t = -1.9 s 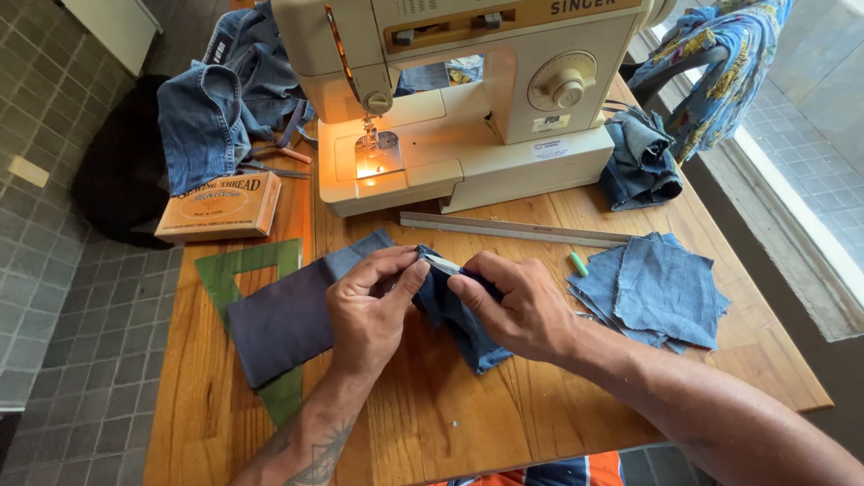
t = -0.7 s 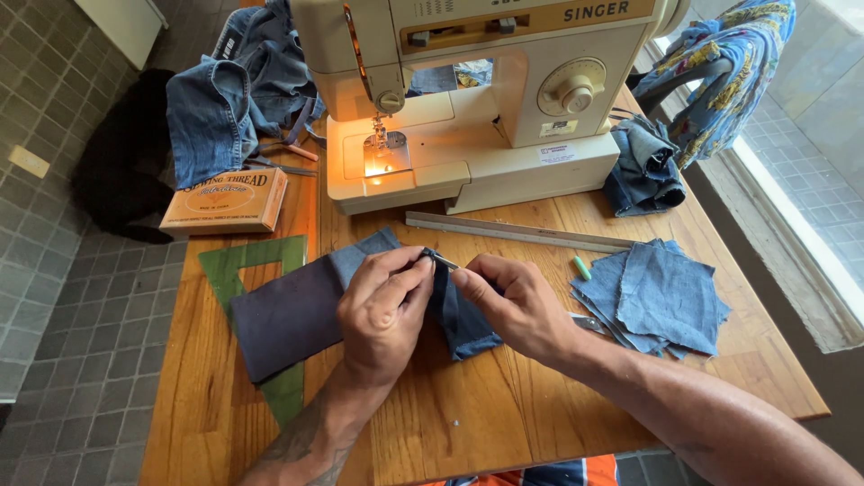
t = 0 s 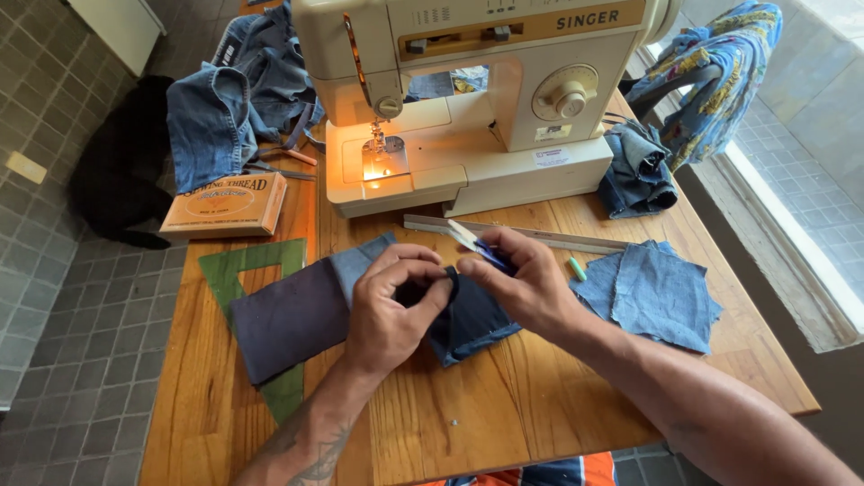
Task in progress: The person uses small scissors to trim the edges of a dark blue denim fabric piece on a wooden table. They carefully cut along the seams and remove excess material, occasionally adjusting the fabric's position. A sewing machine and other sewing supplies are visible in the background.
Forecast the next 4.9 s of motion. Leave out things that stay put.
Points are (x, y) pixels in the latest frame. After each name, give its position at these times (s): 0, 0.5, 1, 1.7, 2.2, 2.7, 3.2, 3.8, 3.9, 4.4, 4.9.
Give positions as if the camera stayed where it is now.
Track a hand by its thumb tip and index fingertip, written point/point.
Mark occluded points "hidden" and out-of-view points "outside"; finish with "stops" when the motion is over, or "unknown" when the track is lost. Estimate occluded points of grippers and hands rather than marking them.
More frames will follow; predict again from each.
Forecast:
dark blue denim piece: (470, 319) (463, 326) (473, 325) (471, 332) (455, 333) (458, 301) (443, 311) (441, 280) (417, 307) (408, 317) (440, 342)
small blue thread snips: (481, 250) (468, 266) (477, 261) (479, 263) (477, 262) (502, 236) (471, 240) (533, 281) (529, 342) (495, 290) (512, 244)
left hand: (449, 277)/(443, 273) (440, 276)/(437, 277) (442, 277)/(442, 269) (451, 272)/(451, 262) (443, 267)/(446, 278) (432, 258)/(422, 269) (410, 236)/(417, 289) (412, 267)/(405, 257) (371, 248)/(368, 233) (381, 253)/(368, 242) (426, 278)/(428, 275)
right hand: (455, 264)/(466, 259) (445, 278)/(450, 274) (456, 272)/(460, 269) (452, 276)/(457, 277) (460, 280)/(461, 279) (486, 252)/(486, 248) (474, 249)/(468, 244) (517, 309)/(527, 311) (514, 385)/(521, 373) (464, 293)/(464, 314) (467, 253)/(473, 255)

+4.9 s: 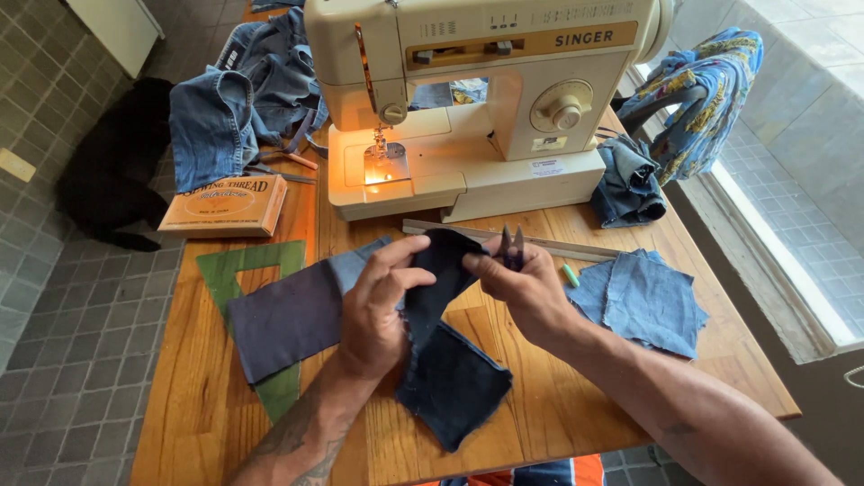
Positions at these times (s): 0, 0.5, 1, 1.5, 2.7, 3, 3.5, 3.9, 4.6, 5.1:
dark blue denim piece: (440, 344) (438, 343) (418, 284) (442, 276) (417, 245) (416, 241) (415, 242) (414, 244) (424, 247) (426, 251)
small blue thread snips: (512, 251) (514, 256) (499, 244) (465, 286) (477, 268) (469, 266) (469, 267) (467, 269) (461, 276) (463, 282)
left hand: (429, 280)/(431, 278) (381, 265)/(403, 228) (333, 226)/(326, 231) (434, 275)/(436, 269) (410, 251)/(423, 261) (418, 257)/(422, 261) (422, 258)/(425, 260) (424, 259)/(423, 266) (429, 269)/(428, 272) (437, 282)/(432, 279)
right hand: (468, 258)/(474, 261) (476, 266)/(485, 286) (489, 254)/(467, 243) (459, 304)/(463, 288) (474, 287)/(476, 261) (475, 283)/(465, 256) (473, 282)/(466, 262) (470, 285)/(463, 264) (469, 291)/(459, 277) (463, 293)/(462, 277)

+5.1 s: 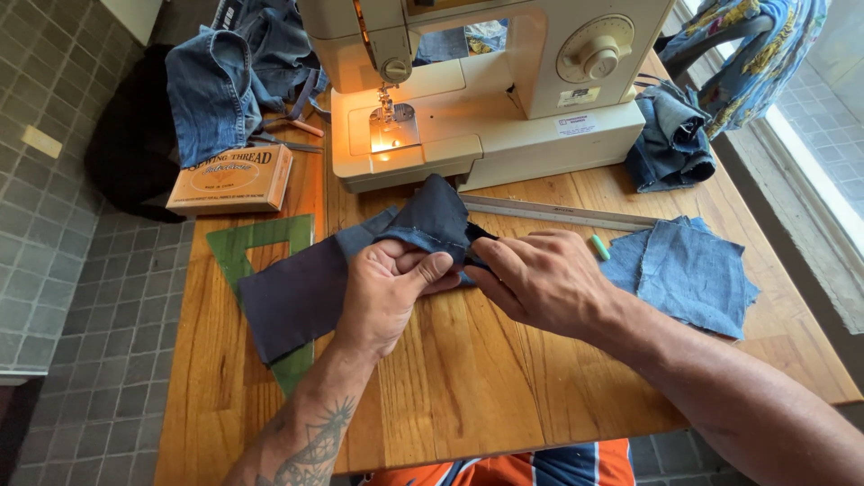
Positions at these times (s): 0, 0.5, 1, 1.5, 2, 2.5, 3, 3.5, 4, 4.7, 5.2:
dark blue denim piece: (435, 224) (434, 226) (435, 224) (440, 218) (446, 230) (444, 223) (448, 225) (447, 222) (449, 222) stops
left hand: (447, 258)/(442, 254) (458, 258)/(443, 261) (463, 259)/(449, 277) (443, 241)/(436, 250) (456, 250)/(450, 240) (452, 241)/(438, 223) (452, 245)/(439, 222) (452, 243)/(435, 216) (457, 246)/(439, 219) (449, 247)/(427, 215) (459, 252)/(441, 219)
right hand: (474, 273)/(473, 254) (476, 272)/(474, 260) (474, 273)/(476, 256) (476, 262)/(472, 224) (483, 265)/(477, 238) stops

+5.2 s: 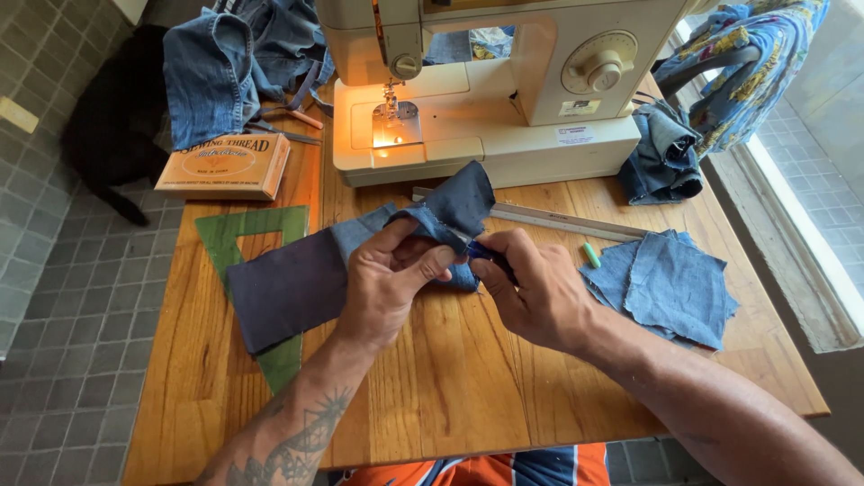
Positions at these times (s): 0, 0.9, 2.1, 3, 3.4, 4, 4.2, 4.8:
dark blue denim piece: (452, 220) (458, 229) (441, 239) (445, 230) (448, 226) (462, 240) (444, 274) (435, 306)
small blue thread snips: (481, 251) (476, 243) (481, 237) (474, 246) (474, 247) (470, 273) (472, 336) (480, 410)
left hand: (457, 253)/(440, 219) (447, 248)/(438, 211) (432, 233)/(446, 237) (453, 254)/(458, 231) (455, 252)/(462, 242) (468, 281)/(466, 260) (423, 315)/(404, 358) (435, 390)/(454, 393)
right hand: (481, 265)/(482, 241) (478, 262)/(485, 239) (485, 259)/(496, 234) (478, 260)/(485, 237) (477, 261)/(482, 237) (477, 290)/(475, 260) (466, 354)/(472, 330) (473, 425)/(485, 396)

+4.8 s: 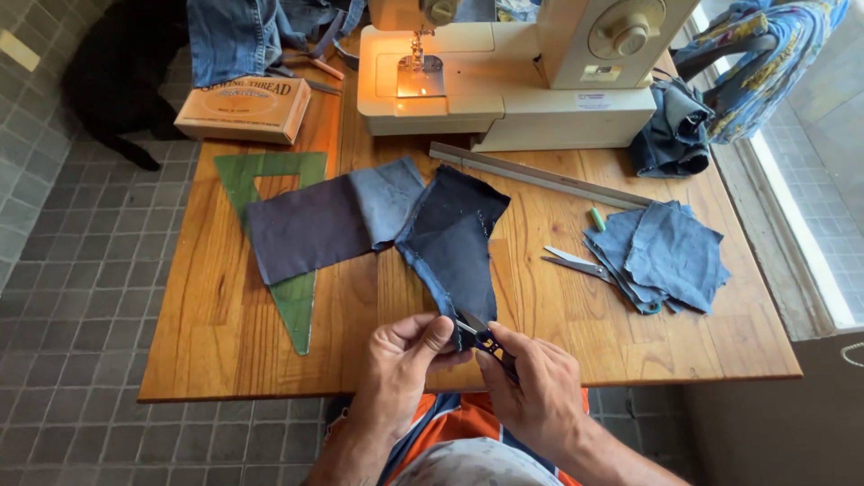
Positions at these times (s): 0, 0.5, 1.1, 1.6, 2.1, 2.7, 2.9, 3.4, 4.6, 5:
small blue thread snips: (487, 343) (479, 356) (480, 350) (487, 350) (486, 352) (486, 355) (486, 354) (488, 350) (520, 339) (508, 313)
left hand: (448, 321)/(463, 328) (441, 321)/(464, 327) (441, 320)/(461, 331) (447, 323)/(467, 329) (452, 327)/(470, 335) (451, 323)/(471, 336) (453, 325)/(464, 346) (458, 336)/(472, 338) (432, 333)/(452, 339) (468, 344)/(474, 351)
right hand: (480, 357)/(493, 331) (474, 371)/(484, 346) (477, 370)/(487, 344) (477, 364)/(491, 340) (478, 369)/(490, 344) (476, 368)/(485, 350) (476, 365)/(487, 348) (482, 369)/(491, 353) (515, 354)/(511, 351) (478, 323)/(468, 328)

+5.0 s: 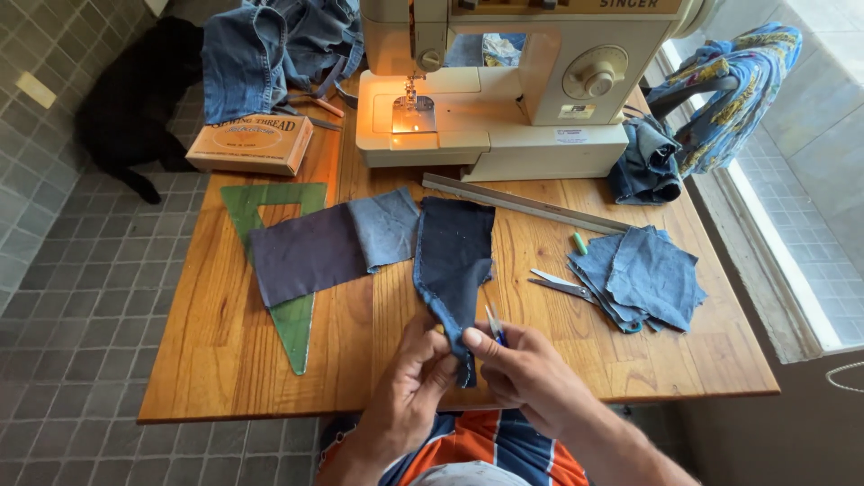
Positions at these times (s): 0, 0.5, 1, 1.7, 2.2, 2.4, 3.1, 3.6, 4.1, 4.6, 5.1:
dark blue denim piece: (452, 270) (493, 267) (499, 270) (503, 279) (506, 287) (507, 284) (507, 278) stops
small blue thread snips: (495, 329) (539, 318) (540, 319) (538, 340) (529, 396) (525, 386) (512, 377) (503, 383) (501, 382) (502, 372) (499, 369)
left hand: (457, 357)/(464, 365) (513, 348)/(472, 329) (502, 337)/(483, 318) (476, 335)/(477, 347) (478, 353)/(473, 365) (478, 353)/(479, 360) (469, 357)/(469, 358) (468, 354)/(466, 357) (471, 352)/(471, 361) stops
right hand: (467, 338)/(458, 345) (499, 309)/(538, 340) (504, 311)/(524, 337) (520, 351)/(522, 356) (524, 404)/(527, 418) (537, 392)/(542, 438) (523, 400)/(527, 408) (521, 377)/(481, 406) (514, 371)/(488, 409) stops

